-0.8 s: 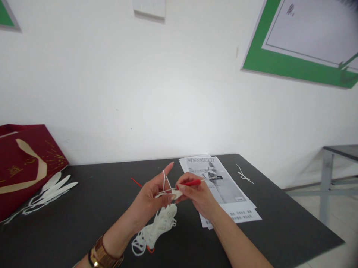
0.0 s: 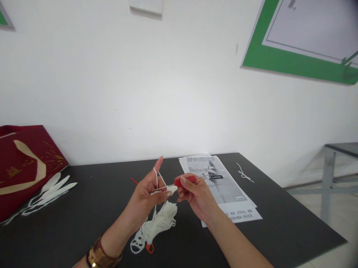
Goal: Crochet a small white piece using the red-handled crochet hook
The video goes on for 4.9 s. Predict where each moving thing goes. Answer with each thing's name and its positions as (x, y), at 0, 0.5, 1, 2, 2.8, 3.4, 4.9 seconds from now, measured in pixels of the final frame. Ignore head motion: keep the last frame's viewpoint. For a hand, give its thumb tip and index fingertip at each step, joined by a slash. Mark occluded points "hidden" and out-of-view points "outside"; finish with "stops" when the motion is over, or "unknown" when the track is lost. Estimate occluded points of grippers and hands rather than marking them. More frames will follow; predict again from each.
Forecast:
red-handled crochet hook: (185, 180) (183, 183) (184, 185) (185, 187) (183, 189) (185, 183) (183, 182)
left hand: (172, 190)/(159, 159) (171, 186)/(155, 158) (168, 185)/(171, 166) (170, 189)/(168, 164) (169, 197)/(167, 166) (173, 188)/(163, 163) (169, 198)/(170, 169)
right hand: (181, 177)/(176, 179) (174, 186)/(173, 179) (172, 189)/(174, 183) (172, 189)/(173, 185) (170, 192)/(171, 189) (175, 184)/(174, 181) (187, 177)/(180, 180)

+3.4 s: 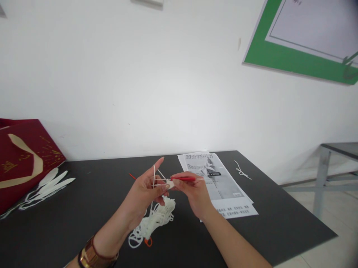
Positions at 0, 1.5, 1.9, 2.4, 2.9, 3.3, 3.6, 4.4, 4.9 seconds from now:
red-handled crochet hook: (184, 179) (183, 177) (187, 178) (191, 179) (193, 183) (186, 202) (180, 208) (183, 191) (177, 192)
small white crocheted piece: (169, 185) (170, 192) (172, 200) (171, 204) (170, 202) (166, 193) (164, 186) (164, 178) (164, 179)
left hand: (172, 184)/(163, 159) (169, 193)/(170, 165) (170, 200)/(173, 171) (168, 206)/(174, 175) (167, 206)/(172, 177) (169, 191)/(163, 171) (167, 184)/(157, 166) (166, 178)/(155, 158) (165, 178)/(154, 157)
right hand: (174, 179)/(174, 177) (187, 173)/(180, 176) (189, 170)/(183, 179) (195, 171)/(189, 179) (193, 179)/(187, 186) (177, 202)/(170, 202) (175, 205)/(166, 202) (179, 192)/(171, 185) (179, 203)/(167, 193)

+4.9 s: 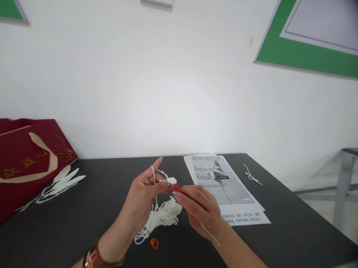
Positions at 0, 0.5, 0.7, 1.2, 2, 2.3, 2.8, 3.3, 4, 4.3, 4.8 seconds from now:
red-handled crochet hook: (185, 195) (194, 199) (201, 192) (207, 185) (196, 178) (193, 179) (189, 180) (191, 184) (192, 190) (193, 186) (194, 184)
small white crocheted piece: (171, 181) (170, 179) (173, 181) (178, 194) (176, 185) (173, 184) (173, 183) (174, 186) (172, 194) (173, 193) (175, 188)
left hand: (172, 180)/(161, 158) (172, 178)/(162, 157) (175, 183)/(169, 162) (180, 200)/(181, 177) (180, 192)/(178, 169) (176, 188)/(179, 166) (175, 184)/(171, 162) (179, 186)/(175, 165) (178, 185)/(177, 189) (174, 186)/(176, 177) (174, 190)/(177, 166)
right hand: (187, 207)/(174, 196) (191, 198)/(182, 192) (196, 193)/(188, 188) (207, 181)/(201, 187) (196, 171)/(192, 177) (195, 172)/(190, 177) (192, 173)/(188, 179) (187, 184)/(184, 180) (181, 194)/(179, 191) (182, 190)/(183, 186) (184, 186)/(184, 182)

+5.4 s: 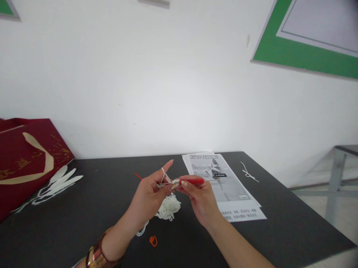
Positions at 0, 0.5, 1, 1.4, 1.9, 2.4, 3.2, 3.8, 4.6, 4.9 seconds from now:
red-handled crochet hook: (191, 181) (191, 179) (191, 177) (187, 177) (186, 178) (188, 176) (190, 177) (187, 179) (190, 178) (185, 192)
left hand: (178, 182)/(174, 163) (177, 182)/(170, 161) (177, 182)/(172, 160) (175, 177)/(170, 159) (173, 178)/(167, 159) (169, 177)/(167, 157) (173, 179)/(172, 159) (169, 175)/(164, 160) stops
right hand: (182, 182)/(182, 178) (186, 177)/(183, 175) (188, 177)/(189, 175) (187, 175)/(184, 174) (186, 176)/(183, 175) (189, 174)/(185, 173) (189, 176)/(187, 175) (187, 178)/(185, 175) (188, 176)/(186, 174) (184, 193)/(176, 184)

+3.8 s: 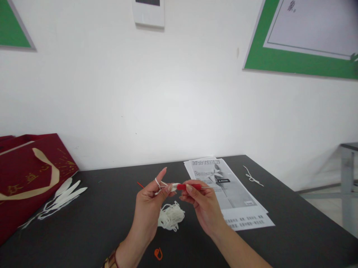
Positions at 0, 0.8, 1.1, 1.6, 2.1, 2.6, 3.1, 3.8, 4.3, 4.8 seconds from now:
red-handled crochet hook: (189, 187) (191, 186) (186, 201) (194, 191) (199, 185) (200, 184) (196, 186) (197, 185) (201, 190) (203, 195)
small white crocheted piece: (173, 187) (175, 185) (174, 185) (175, 185) (174, 185) (171, 184) (164, 189) (163, 190) (165, 195) (166, 202)
left hand: (171, 184)/(165, 169) (172, 185)/(162, 168) (171, 184)/(163, 168) (170, 185)/(166, 166) (168, 184)/(164, 163) (167, 184)/(168, 170) (169, 187)/(173, 171) (169, 187)/(166, 167) (169, 196)/(169, 172) (166, 204)/(175, 177)
right hand: (188, 186)/(186, 183) (189, 184)/(187, 182) (186, 202)/(177, 193) (190, 191)/(188, 187) (198, 185)/(196, 181) (200, 183)/(198, 181) (196, 184)/(194, 183) (197, 184)/(195, 183) (198, 190)/(198, 188) (201, 195)/(200, 195)

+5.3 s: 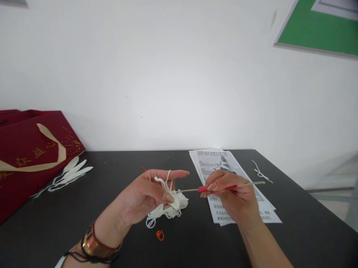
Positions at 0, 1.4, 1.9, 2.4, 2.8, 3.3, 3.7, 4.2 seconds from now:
red-handled crochet hook: (217, 188) (203, 175) (194, 186) (198, 186) (197, 187) (196, 183) (197, 178) (204, 175)
small white crocheted piece: (173, 197) (179, 184) (177, 212) (182, 212) (191, 217) (175, 201) (176, 192) (180, 181)
left hand: (169, 200)/(186, 175) (173, 196)/(187, 177) (160, 203)/(172, 210) (172, 204)/(167, 210) (169, 192)/(195, 199) (177, 197)/(190, 203) (184, 186)/(190, 167) (188, 181)/(179, 155)
right hand: (216, 188)/(215, 189) (205, 170)/(203, 174) (194, 180)/(195, 184) (197, 180)/(200, 184) (196, 178)/(197, 185) (194, 175)/(196, 181) (199, 171)/(198, 175) (205, 169)/(202, 175)

